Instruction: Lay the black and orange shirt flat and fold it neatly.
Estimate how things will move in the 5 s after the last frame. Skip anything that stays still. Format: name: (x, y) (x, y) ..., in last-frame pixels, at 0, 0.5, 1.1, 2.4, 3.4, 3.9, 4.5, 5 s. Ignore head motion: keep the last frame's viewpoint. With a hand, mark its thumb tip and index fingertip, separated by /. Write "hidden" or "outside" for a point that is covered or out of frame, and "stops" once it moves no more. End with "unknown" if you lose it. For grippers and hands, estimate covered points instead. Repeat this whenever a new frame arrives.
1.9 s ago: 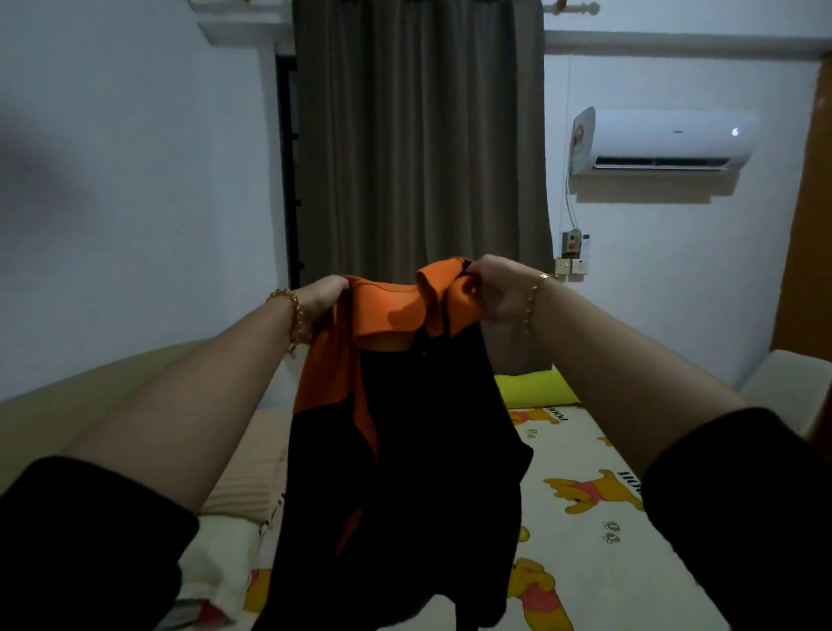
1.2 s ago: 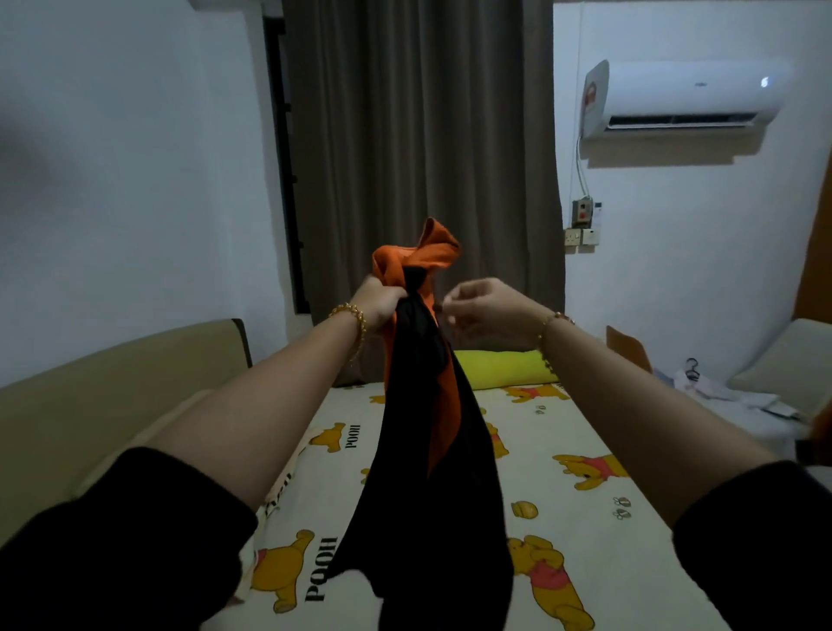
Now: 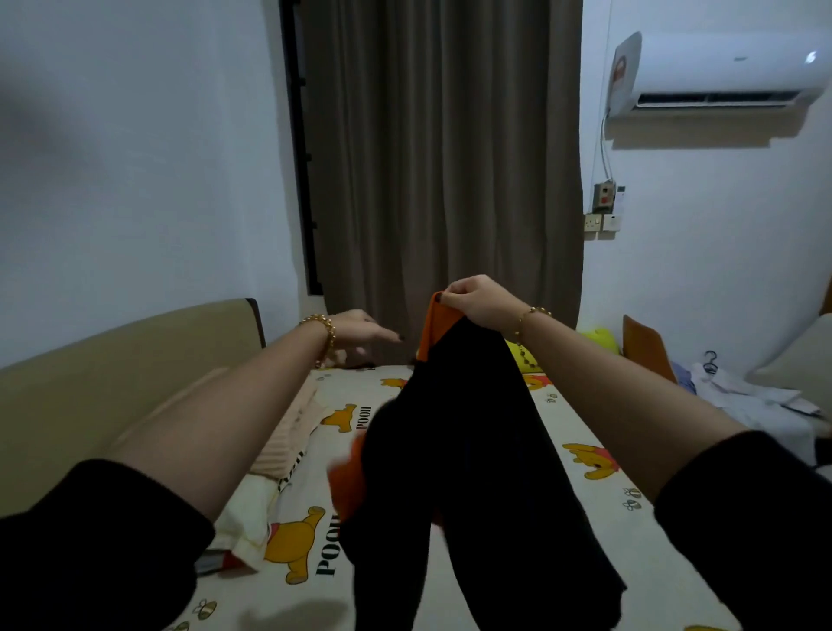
black and orange long-sleeved shirt: (474, 462) (476, 447) (440, 431) (420, 433) (453, 465) (432, 338) (442, 429) (434, 503)
left hand: (396, 333)/(375, 331) (429, 345)/(434, 350) (400, 301)/(390, 275) (309, 314)/(310, 311) (375, 410)/(375, 413) (384, 292)/(384, 297) (369, 457)/(375, 453) (353, 573)/(366, 561)
right hand: (438, 292)/(437, 309) (468, 261)/(465, 278) (487, 336)/(490, 332) (504, 322)/(499, 330) (497, 412)/(515, 421) (501, 297)/(494, 294) (501, 462)/(492, 444) (536, 552)/(532, 546)

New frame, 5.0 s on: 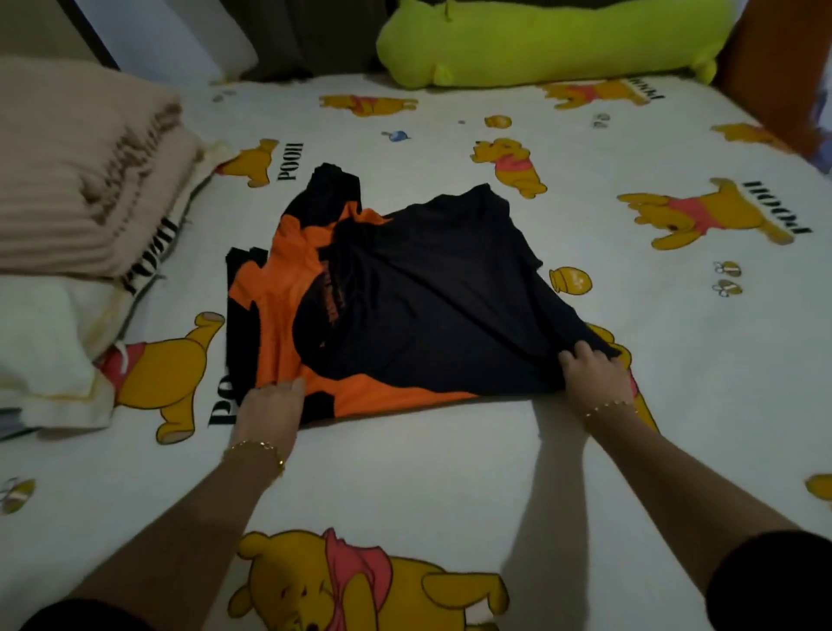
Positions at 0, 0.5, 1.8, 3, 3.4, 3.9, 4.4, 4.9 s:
black and orange long-sleeved shirt: (406, 306) (411, 389) (428, 495) (405, 533) (400, 553) (398, 541) (407, 514) (407, 514)
left hand: (267, 422)/(290, 401) outside outside outside outside unknown
right hand: (577, 373)/(570, 361) (659, 581)/(649, 570) outside outside unknown

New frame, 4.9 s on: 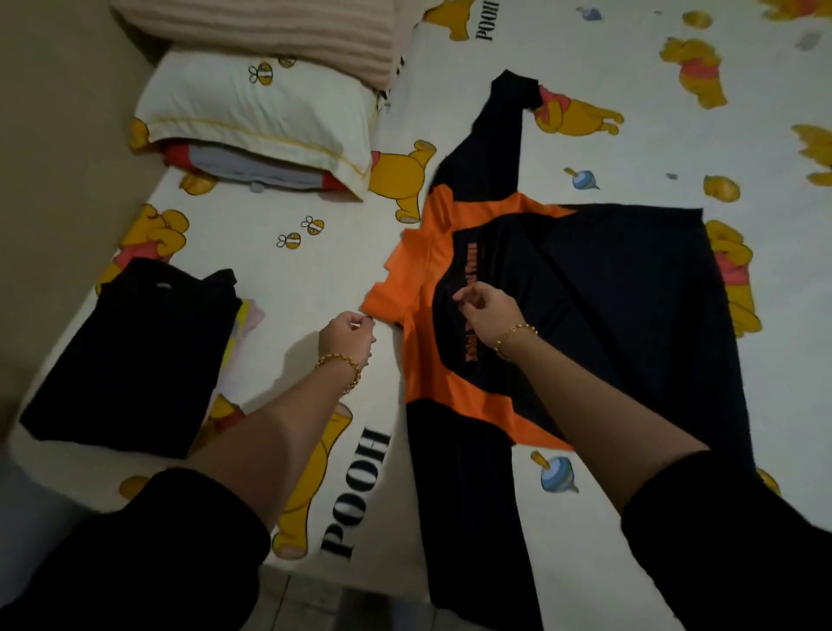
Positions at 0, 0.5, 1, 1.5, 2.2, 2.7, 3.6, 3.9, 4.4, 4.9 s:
black and orange long-sleeved shirt: (553, 312) (548, 318) (471, 311) (508, 315) (515, 319) (525, 317) (519, 299) (530, 288) (526, 293) (520, 296)
left hand: (367, 318)/(371, 324) (375, 292)/(373, 302) (282, 272)/(287, 277) (390, 323)/(387, 316) (511, 418)/(508, 419) (541, 363)/(541, 365) (553, 214)/(546, 206) (567, 172)/(563, 178) (582, 193)/(575, 196) (610, 279)/(606, 275)
right hand: (468, 299)/(457, 299) (431, 241)/(443, 227) (362, 220)/(356, 204) (478, 299)/(467, 294) (645, 455)/(626, 433) (655, 402)/(646, 392) (664, 228)/(666, 234) (694, 200)/(695, 198) (699, 213)/(697, 220) (696, 303)/(696, 311)

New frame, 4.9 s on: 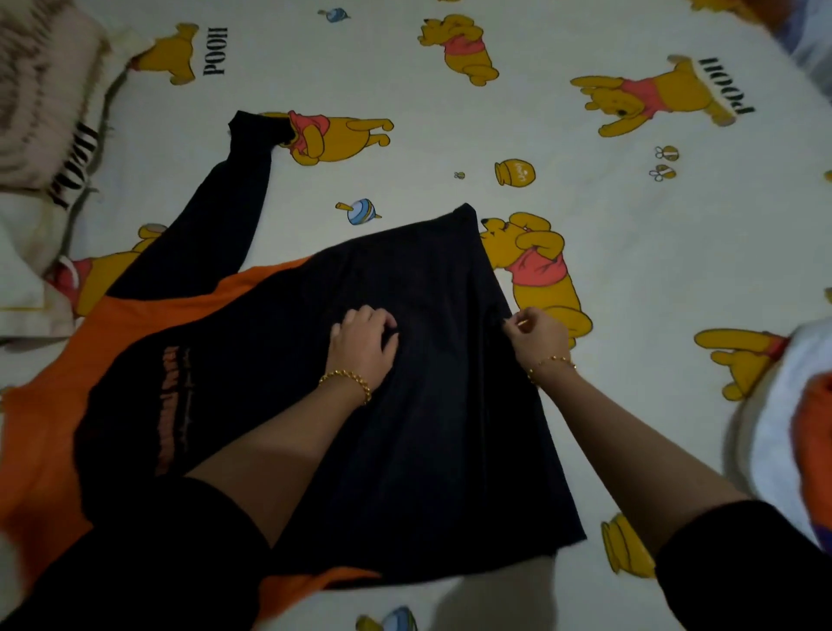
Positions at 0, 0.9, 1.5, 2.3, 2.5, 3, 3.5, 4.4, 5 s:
black and orange long-sleeved shirt: (286, 397) (291, 444) (303, 461) (293, 453) (291, 457) (291, 459) (291, 434) (298, 415) (275, 367)
left hand: (395, 330)/(393, 323) (440, 571)/(442, 542) (397, 611)/(407, 603) outside/(239, 630) outside/(245, 614) outside (239, 376)/(246, 363) (252, 255)/(251, 242) (197, 209)/(186, 205)
right hand: (504, 320)/(509, 327) (540, 502)/(563, 505) (585, 559)/(603, 523) (563, 563)/(549, 538) (549, 580)/(535, 547) (545, 594)/(528, 562) (471, 342)/(460, 328) (434, 234)/(435, 223) (261, 184)/(260, 192)

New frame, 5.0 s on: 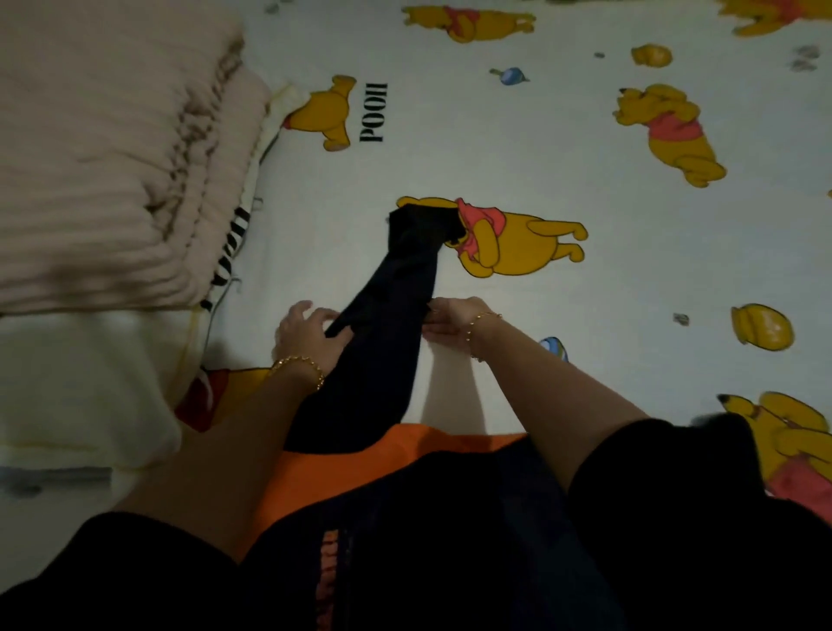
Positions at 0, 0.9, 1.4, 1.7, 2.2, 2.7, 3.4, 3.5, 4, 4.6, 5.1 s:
black and orange long-sleeved shirt: (429, 572) (381, 452) (376, 435) (385, 447) (388, 442) (381, 446) outside outside outside outside outside
left hand: (347, 328)/(333, 315) (375, 230)/(370, 263) (356, 216)/(363, 231) (362, 269)/(359, 275) (375, 253)/(369, 255) (353, 247)/(349, 245) (178, 556)/(172, 558) (152, 609)/(113, 602) outside outside outside
right hand: (428, 308)/(424, 316) (418, 207)/(420, 216) (447, 163)/(450, 159) (485, 226)/(482, 232) (488, 214)/(495, 190) (466, 191)/(465, 154) (296, 472)/(275, 448) (268, 513)/(246, 483) (191, 536)/(182, 508) outside outside

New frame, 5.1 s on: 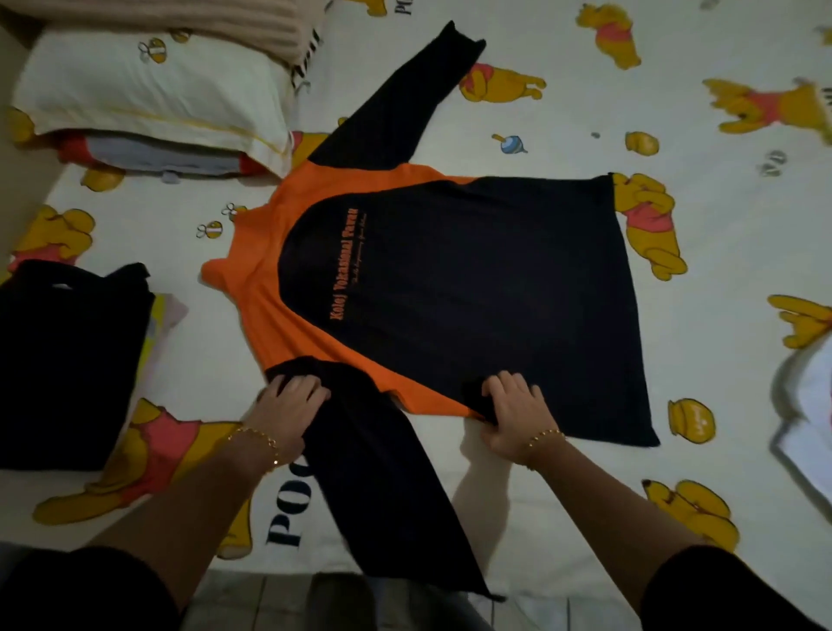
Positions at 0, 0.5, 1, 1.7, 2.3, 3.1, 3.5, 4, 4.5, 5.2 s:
left hand: (300, 435)/(328, 389) (282, 421)/(309, 404) (299, 417)/(322, 388) (300, 344)/(315, 333) (307, 315)/(291, 285) (314, 276)/(321, 261) (367, 287)/(364, 293) (368, 284)/(367, 292) (362, 277)/(356, 270) (409, 328)/(425, 303)
right hand: (485, 426)/(481, 395) (544, 407)/(534, 392) (564, 413)/(548, 400) (584, 379)/(573, 359) (503, 323)/(500, 307) (403, 310)/(405, 324) (391, 334)/(396, 357) (522, 352)/(525, 362) (580, 294)/(587, 273) (518, 338)/(524, 291)

